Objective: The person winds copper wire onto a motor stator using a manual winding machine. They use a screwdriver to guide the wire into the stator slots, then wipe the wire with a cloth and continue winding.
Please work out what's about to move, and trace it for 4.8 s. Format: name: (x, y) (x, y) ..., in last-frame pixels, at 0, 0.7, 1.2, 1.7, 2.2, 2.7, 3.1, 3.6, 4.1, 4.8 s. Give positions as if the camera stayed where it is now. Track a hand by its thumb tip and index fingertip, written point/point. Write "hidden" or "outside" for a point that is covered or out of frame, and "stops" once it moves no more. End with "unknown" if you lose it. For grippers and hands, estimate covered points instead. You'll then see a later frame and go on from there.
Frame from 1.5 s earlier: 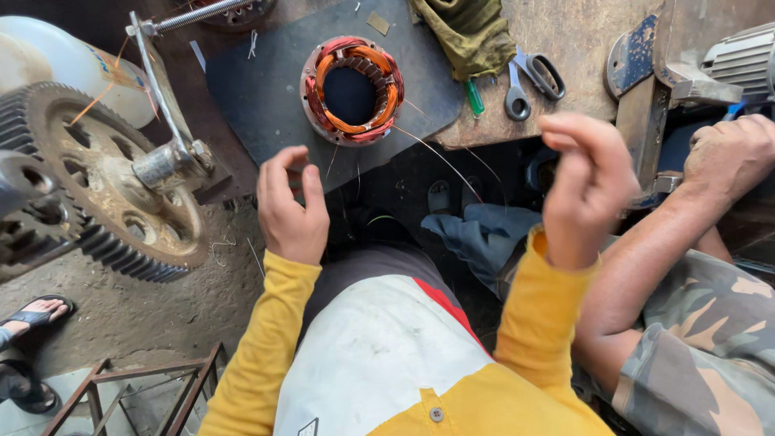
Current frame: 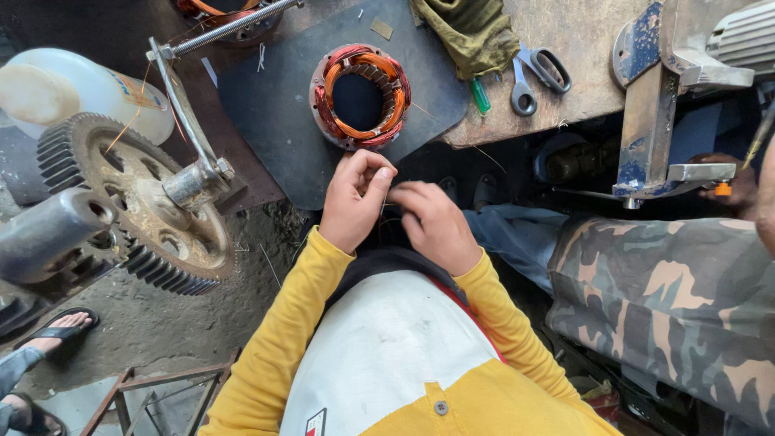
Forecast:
white-sleeved copper lead wire: (385, 200) (365, 182) (373, 182) (381, 182) (428, 232) (355, 189) (374, 215) (449, 198) (346, 206) (395, 162)
thin copper lead wire: (487, 157) (487, 157) (487, 157) (487, 157) (487, 157) (469, 109) (481, 137) (481, 137) (481, 137) (406, 147)
left hand: (389, 170)/(389, 171) (357, 179)/(350, 164) (348, 158)/(348, 135) (370, 145)/(387, 124) (380, 170)/(358, 149) (338, 225)/(341, 213) (387, 327)/(380, 317) (390, 155)/(406, 138) (311, 288)/(315, 268) (370, 137)/(382, 117)
right hand: (404, 210)/(392, 197) (389, 170)/(384, 173) (382, 168)/(392, 136) (399, 215)/(395, 198) (475, 143)/(475, 119) (545, 127)/(522, 129) (391, 198)/(388, 193) (495, 255)/(496, 272) (470, 121)/(482, 92) (430, 153)/(431, 115)

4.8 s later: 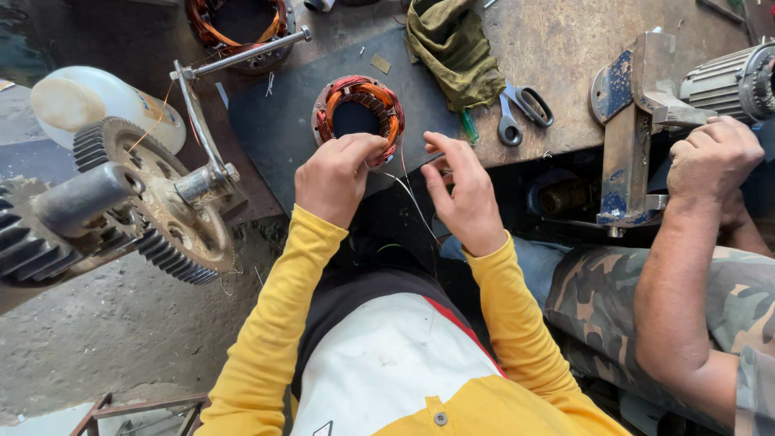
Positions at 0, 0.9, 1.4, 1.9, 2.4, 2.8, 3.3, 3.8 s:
white-sleeved copper lead wire: (394, 178) (300, 186) (310, 170) (330, 228) (364, 208) (369, 215) (370, 245) (370, 245)
thin copper lead wire: (404, 163) hidden hidden hidden hidden (420, 200) (420, 150) (507, 186)
left hand: (373, 154)/(384, 136) (334, 128)/(337, 101) (336, 136)/(342, 105) (314, 395)/(315, 392) (384, 183)/(392, 168) (413, 251)/(422, 242) (336, 219)/(328, 201) (301, 268)/(295, 258)
right hand: (426, 169)/(427, 135) (350, 146)/(348, 136) (356, 151)/(354, 143) (390, 195)/(392, 167) (403, 189)/(409, 188) (519, 269)/(519, 260) (411, 155)/(421, 139) (552, 212)/(555, 208)

